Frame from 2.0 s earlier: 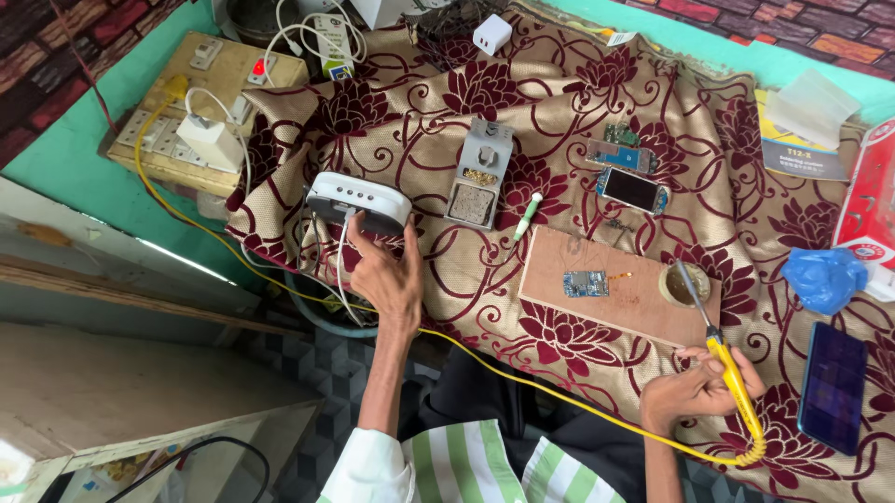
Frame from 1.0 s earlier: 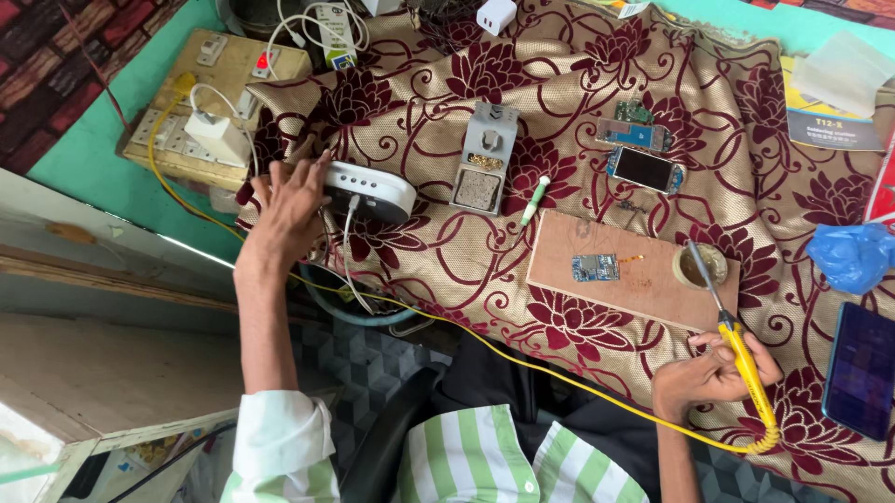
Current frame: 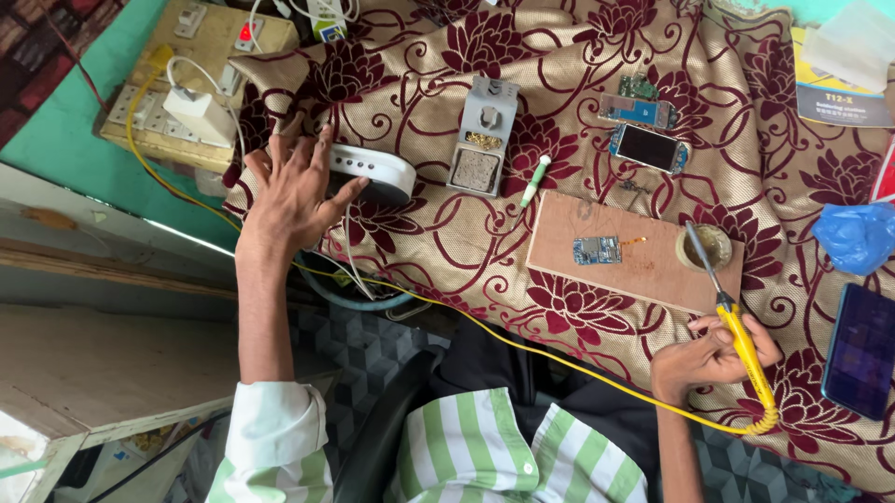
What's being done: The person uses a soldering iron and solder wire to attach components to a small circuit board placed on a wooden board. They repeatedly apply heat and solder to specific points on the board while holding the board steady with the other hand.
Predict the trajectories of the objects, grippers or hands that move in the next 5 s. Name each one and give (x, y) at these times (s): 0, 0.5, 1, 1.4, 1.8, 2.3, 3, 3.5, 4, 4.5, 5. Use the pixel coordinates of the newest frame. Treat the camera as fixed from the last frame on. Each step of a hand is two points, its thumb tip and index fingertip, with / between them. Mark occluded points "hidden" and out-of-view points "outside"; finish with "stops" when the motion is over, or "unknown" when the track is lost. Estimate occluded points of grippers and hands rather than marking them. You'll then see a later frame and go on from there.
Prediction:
yellow soldering iron: (734, 327) (735, 325) (733, 333) (736, 335) (727, 329) (743, 325) (787, 348) (789, 337) (788, 344) (782, 329) (786, 326)
left hand: (369, 180)/(322, 119) (372, 187)/(323, 128) (369, 193)/(341, 126) (356, 191)/(352, 152) (570, 361)/(571, 353) (571, 341)/(580, 331) (563, 275)/(542, 236) (605, 290)/(568, 204) (580, 297)/(546, 223) stops
right hand: (732, 326)/(747, 321) (730, 325)/(748, 321) (727, 330)/(744, 322) (730, 336)/(749, 330) (718, 326)/(738, 324) (736, 328)/(756, 322) (819, 364)/(798, 343) (809, 357)/(805, 330) (799, 354)/(795, 330) (791, 336)/(790, 317) (785, 334)/(784, 316)

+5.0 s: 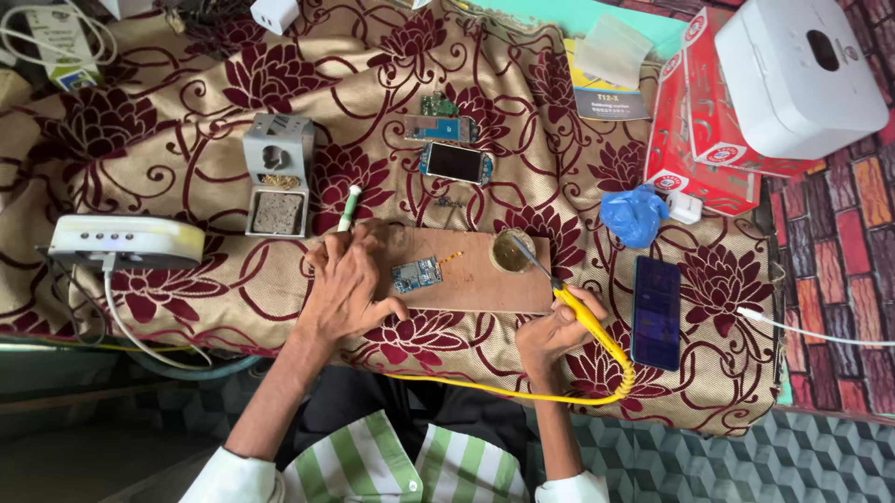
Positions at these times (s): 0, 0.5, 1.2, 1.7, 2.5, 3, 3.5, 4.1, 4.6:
yellow soldering iron: (571, 302) (570, 304) (588, 321) (551, 314) (539, 320) (537, 319) (534, 319) (520, 314) (498, 281)
left hand: (407, 313)/(362, 247) (409, 313)/(362, 249) (414, 308)/(373, 244) (411, 298)/(405, 264) (417, 307)/(415, 267) (400, 329)/(413, 280) stops
right hand: (569, 311)/(571, 292) (570, 312)/(571, 293) (603, 336)/(593, 313) (573, 322)/(560, 303) (563, 321)/(546, 311) (560, 320)/(545, 310) (560, 322)/(545, 313) (529, 303)/(528, 305) (494, 256)/(496, 293)

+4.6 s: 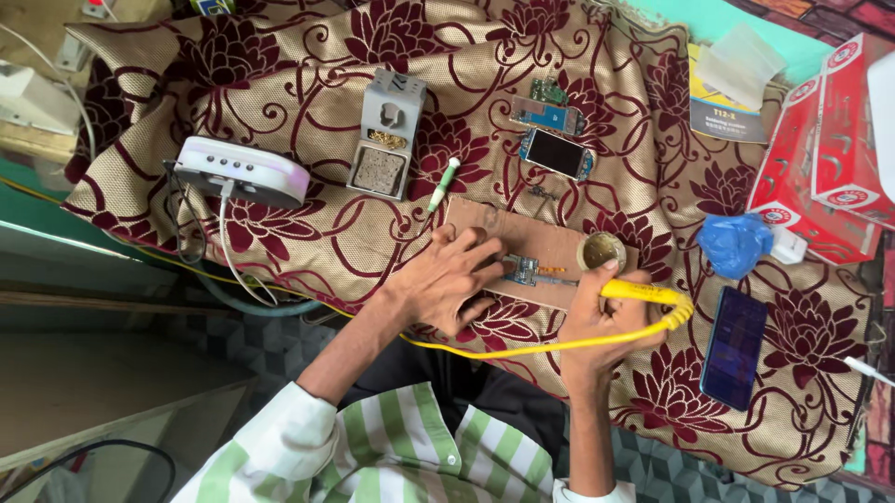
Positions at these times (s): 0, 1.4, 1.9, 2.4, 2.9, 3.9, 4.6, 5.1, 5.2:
yellow soldering iron: (610, 288) (635, 323) (613, 326) (646, 352) (706, 346) (655, 324) (677, 351) (656, 340) (655, 342)
left hand: (486, 309)/(501, 268) (487, 309)/(509, 270) (483, 307)/(507, 267) (483, 310)/(502, 268) (494, 315)/(507, 239) (495, 330)/(502, 242) (504, 315)/(494, 255) (447, 177)/(454, 154) (452, 172)/(459, 152)
right hand: (611, 261)/(605, 299) (631, 304)/(629, 330) (602, 316)/(607, 326) (637, 354)/(659, 343) (722, 363)/(712, 345) (656, 321)/(662, 312) (700, 363)/(684, 343) (680, 352)/(660, 336) (678, 349)/(661, 334)

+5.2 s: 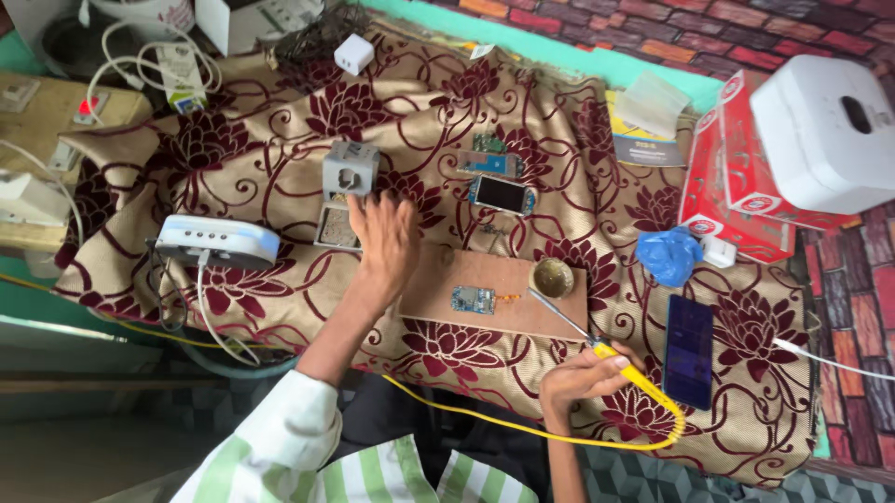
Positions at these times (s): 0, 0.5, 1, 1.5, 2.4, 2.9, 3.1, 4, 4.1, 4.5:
yellow soldering iron: (608, 355) (600, 360) (596, 350) (587, 348) (580, 346) (574, 341) (563, 325) (578, 317) (577, 326) (569, 360)
green and white screwdriver: (407, 234) (422, 252) (443, 267) (443, 277) (446, 268) stops
left hand: (403, 222)/(406, 204) (409, 237)/(415, 238) (436, 262)/(445, 257) (452, 274)/(453, 253) (453, 269)/(455, 247) (454, 269)/(452, 246) (454, 268)/(453, 245) (453, 267)/(451, 248) stops
right hand: (628, 359)/(613, 347) (613, 355)/(602, 345) (612, 352)/(602, 344) (600, 348)/(592, 342) (593, 344)/(587, 340) (587, 331)/(582, 335) (568, 315)/(572, 321) (569, 299)/(579, 330) (569, 305)/(577, 339) (565, 346)/(567, 374)

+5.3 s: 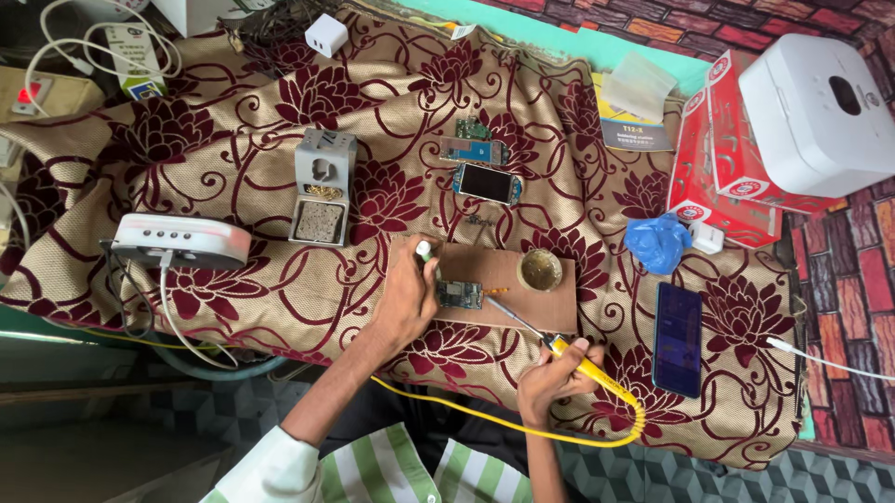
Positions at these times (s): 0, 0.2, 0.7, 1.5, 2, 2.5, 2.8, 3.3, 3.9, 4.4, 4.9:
right hand: (579, 340)/(564, 361) (580, 338)/(564, 358) (573, 337)/(564, 361) (579, 342)/(583, 346) (585, 338)/(584, 335) (575, 340)/(568, 344) (583, 343)/(586, 337) stops

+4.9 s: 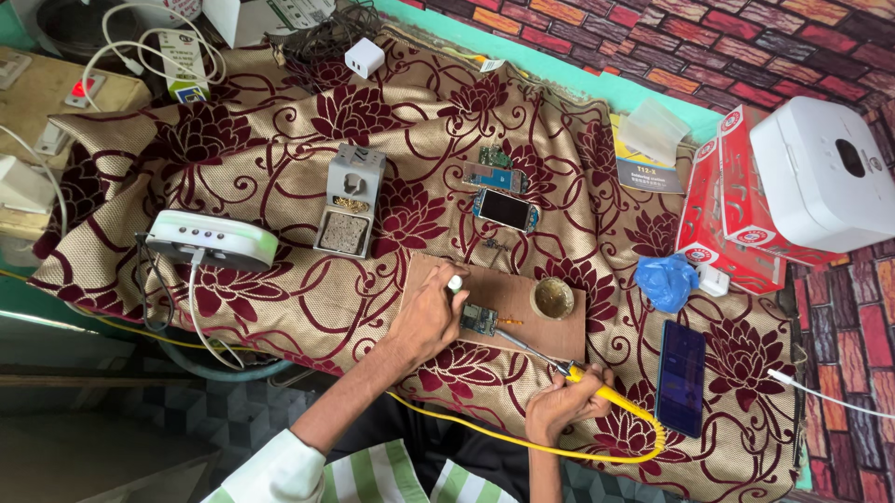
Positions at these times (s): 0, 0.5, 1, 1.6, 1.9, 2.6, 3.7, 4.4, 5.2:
yellow soldering iron: (580, 376) (580, 376) (579, 377) (578, 374) (583, 379) (588, 369) (586, 370) (584, 368) (633, 359)
right hand: (591, 370)/(592, 369) (591, 369)/(597, 368) (590, 371)/(594, 369) (590, 372)/(591, 366) (599, 374)/(598, 369) (607, 360)/(596, 370) (597, 363)/(592, 358) (597, 361)/(598, 359) (644, 360)/(628, 365)

